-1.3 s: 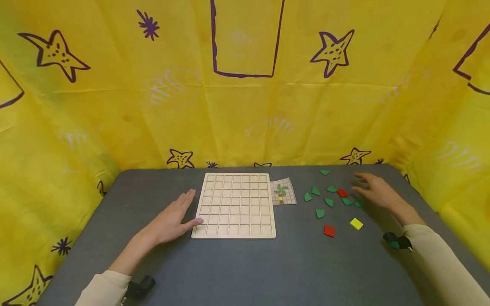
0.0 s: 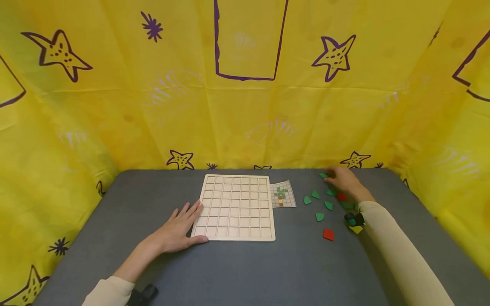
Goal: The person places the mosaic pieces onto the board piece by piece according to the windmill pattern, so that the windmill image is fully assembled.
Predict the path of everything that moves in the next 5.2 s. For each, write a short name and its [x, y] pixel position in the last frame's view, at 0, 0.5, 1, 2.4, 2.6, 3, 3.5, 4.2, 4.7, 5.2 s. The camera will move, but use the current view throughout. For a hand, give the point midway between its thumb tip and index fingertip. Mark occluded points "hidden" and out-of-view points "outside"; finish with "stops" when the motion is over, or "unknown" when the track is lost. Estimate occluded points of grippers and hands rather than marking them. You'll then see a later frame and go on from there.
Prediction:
green quarter-circle mosaic tile: [324, 175] [323, 176] [321, 175] [320, 177] [318, 177] [312, 178] [299, 180] [285, 179] [275, 180] [267, 182]
right hand: [324, 176] [324, 177] [320, 176] [320, 175] [318, 175] [310, 174] [298, 174] [281, 176] [271, 178] [263, 181]

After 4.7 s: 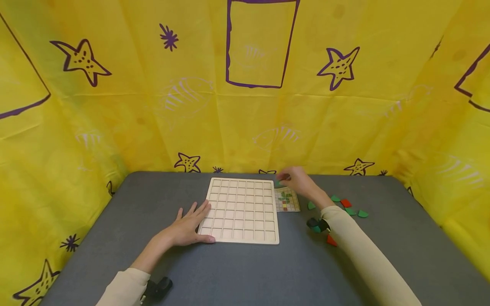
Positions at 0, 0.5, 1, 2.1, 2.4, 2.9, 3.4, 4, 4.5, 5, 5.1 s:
green quarter-circle mosaic tile: [280, 184] [272, 186] [263, 187] [245, 189] stops
right hand: [276, 182] [268, 184] [260, 185] [240, 187] [238, 187] [237, 189] [237, 190] [243, 186] [250, 185] [262, 184] [265, 183]

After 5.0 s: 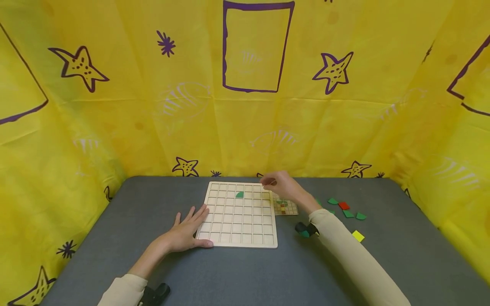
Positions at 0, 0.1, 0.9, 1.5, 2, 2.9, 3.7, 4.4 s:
right hand: [260, 187] [263, 186] [287, 186] [307, 189] [315, 196] [315, 203] stops

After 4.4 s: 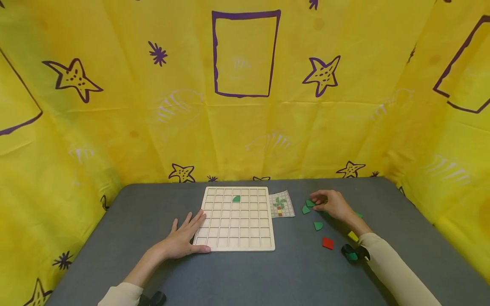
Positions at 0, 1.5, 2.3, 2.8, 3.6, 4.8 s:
green quarter-circle mosaic tile: [310, 203] [309, 204] [310, 193] [307, 188] [297, 185] [271, 189]
right hand: [311, 204] [308, 205] [307, 193] [305, 188] [296, 185] [271, 187]

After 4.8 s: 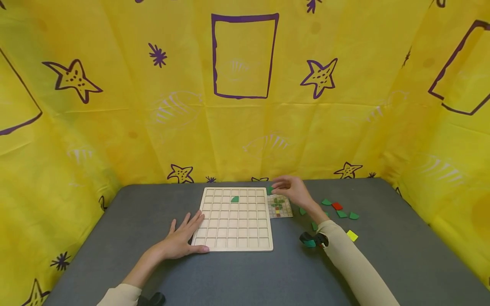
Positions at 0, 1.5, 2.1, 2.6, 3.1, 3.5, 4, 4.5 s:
green quarter-circle mosaic tile: [269, 190] [241, 202] [236, 205] stops
right hand: [270, 188] [238, 198] [232, 202] [231, 203] [231, 203] [230, 204] [231, 204] [228, 206]

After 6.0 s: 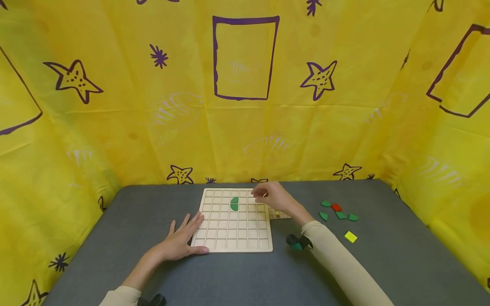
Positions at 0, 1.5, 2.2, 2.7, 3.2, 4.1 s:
green quarter-circle mosaic tile: [302, 212] [302, 212] [303, 210] [300, 209] [295, 204] [275, 203]
right hand: [251, 199] [299, 210] [299, 211] [300, 205] [294, 201] [273, 199]

